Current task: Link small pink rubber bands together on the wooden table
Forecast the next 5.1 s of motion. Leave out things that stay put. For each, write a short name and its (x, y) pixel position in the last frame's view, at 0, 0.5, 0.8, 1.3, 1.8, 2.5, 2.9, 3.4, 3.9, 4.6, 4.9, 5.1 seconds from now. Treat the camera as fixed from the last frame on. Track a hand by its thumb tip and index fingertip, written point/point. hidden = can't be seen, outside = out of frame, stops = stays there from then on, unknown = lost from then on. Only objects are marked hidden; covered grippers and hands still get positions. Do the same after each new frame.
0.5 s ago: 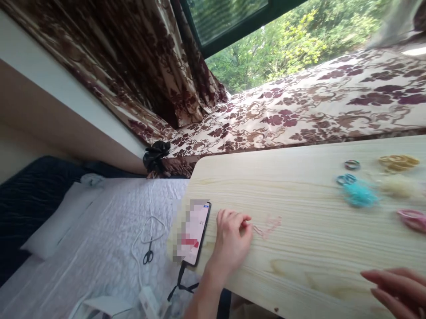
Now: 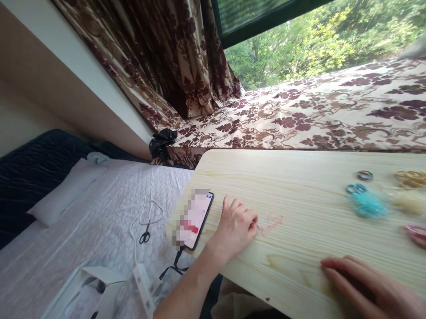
small pink rubber band: (259, 229) (259, 226) hidden hidden hidden hidden hidden (309, 255) (312, 251) (347, 273) outside outside
left hand: (252, 219)/(258, 226) (250, 223)/(254, 233) (255, 228)/(257, 238) (256, 232)/(261, 239) (260, 238)/(267, 247) (290, 247)/(296, 255) (291, 249)/(298, 256) (303, 255)/(304, 257) (298, 251)/(301, 255) (287, 243)/(300, 244) (285, 242)/(298, 244) (282, 239)/(295, 237)

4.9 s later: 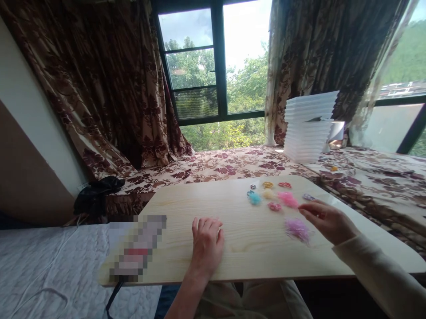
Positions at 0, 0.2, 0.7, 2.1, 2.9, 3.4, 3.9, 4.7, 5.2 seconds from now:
small pink rubber band: (298, 208) (301, 200) hidden hidden hidden hidden hidden hidden hidden
small pink rubber band: hidden hidden hidden (210, 225) (234, 236) (237, 238) (239, 237) (293, 222) (293, 198)
left hand: (218, 229)/(225, 227) (217, 228)/(224, 224) (217, 229)/(223, 223) (204, 226)/(207, 232) (229, 234)/(232, 236) (231, 238)/(236, 240) (232, 238)/(237, 240) (222, 231)/(226, 226) (205, 223)/(209, 221)
right hand: (298, 208)/(296, 211) (298, 196)/(299, 199) (299, 209)/(296, 207) (244, 234)/(241, 238) (245, 234)/(241, 237) (241, 237)/(240, 238) (243, 237)/(241, 241) (293, 222)/(291, 221) (290, 195)/(291, 191)

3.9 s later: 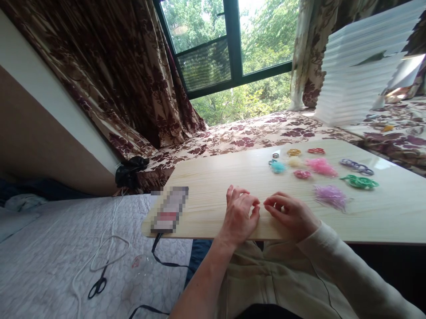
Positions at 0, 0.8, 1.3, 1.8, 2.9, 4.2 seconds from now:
small pink rubber band: (262, 204) (330, 189) (328, 165) hidden hidden hidden
left hand: (255, 205)/(260, 206) (243, 199)/(248, 194) (226, 192)/(230, 190) (223, 193)/(226, 192) (233, 187)/(233, 192) (234, 189)/(236, 187)
right hand: (266, 204)/(265, 207) (330, 188)/(327, 188) (324, 161)/(326, 157) (312, 166)/(313, 166) (240, 188)/(242, 185) (238, 183)/(238, 186)

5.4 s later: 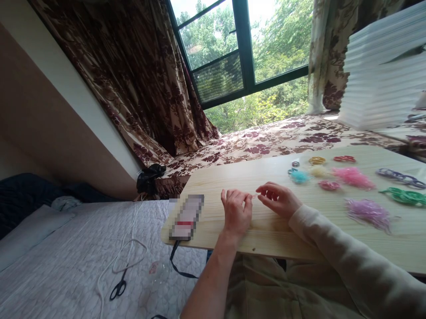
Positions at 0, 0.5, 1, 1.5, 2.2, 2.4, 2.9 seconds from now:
small pink rubber band: (255, 196) (260, 189) (374, 172) (361, 169) hidden hidden hidden
left hand: (248, 195)/(253, 199) (241, 196)/(246, 193) (242, 199)/(247, 197) (242, 199)/(247, 198) stops
right hand: (257, 194)/(256, 194) (259, 185)/(261, 192) (366, 174)/(374, 176) (356, 160)/(356, 154) (265, 195)/(262, 199) (262, 196)/(263, 198) (262, 198)/(261, 194)

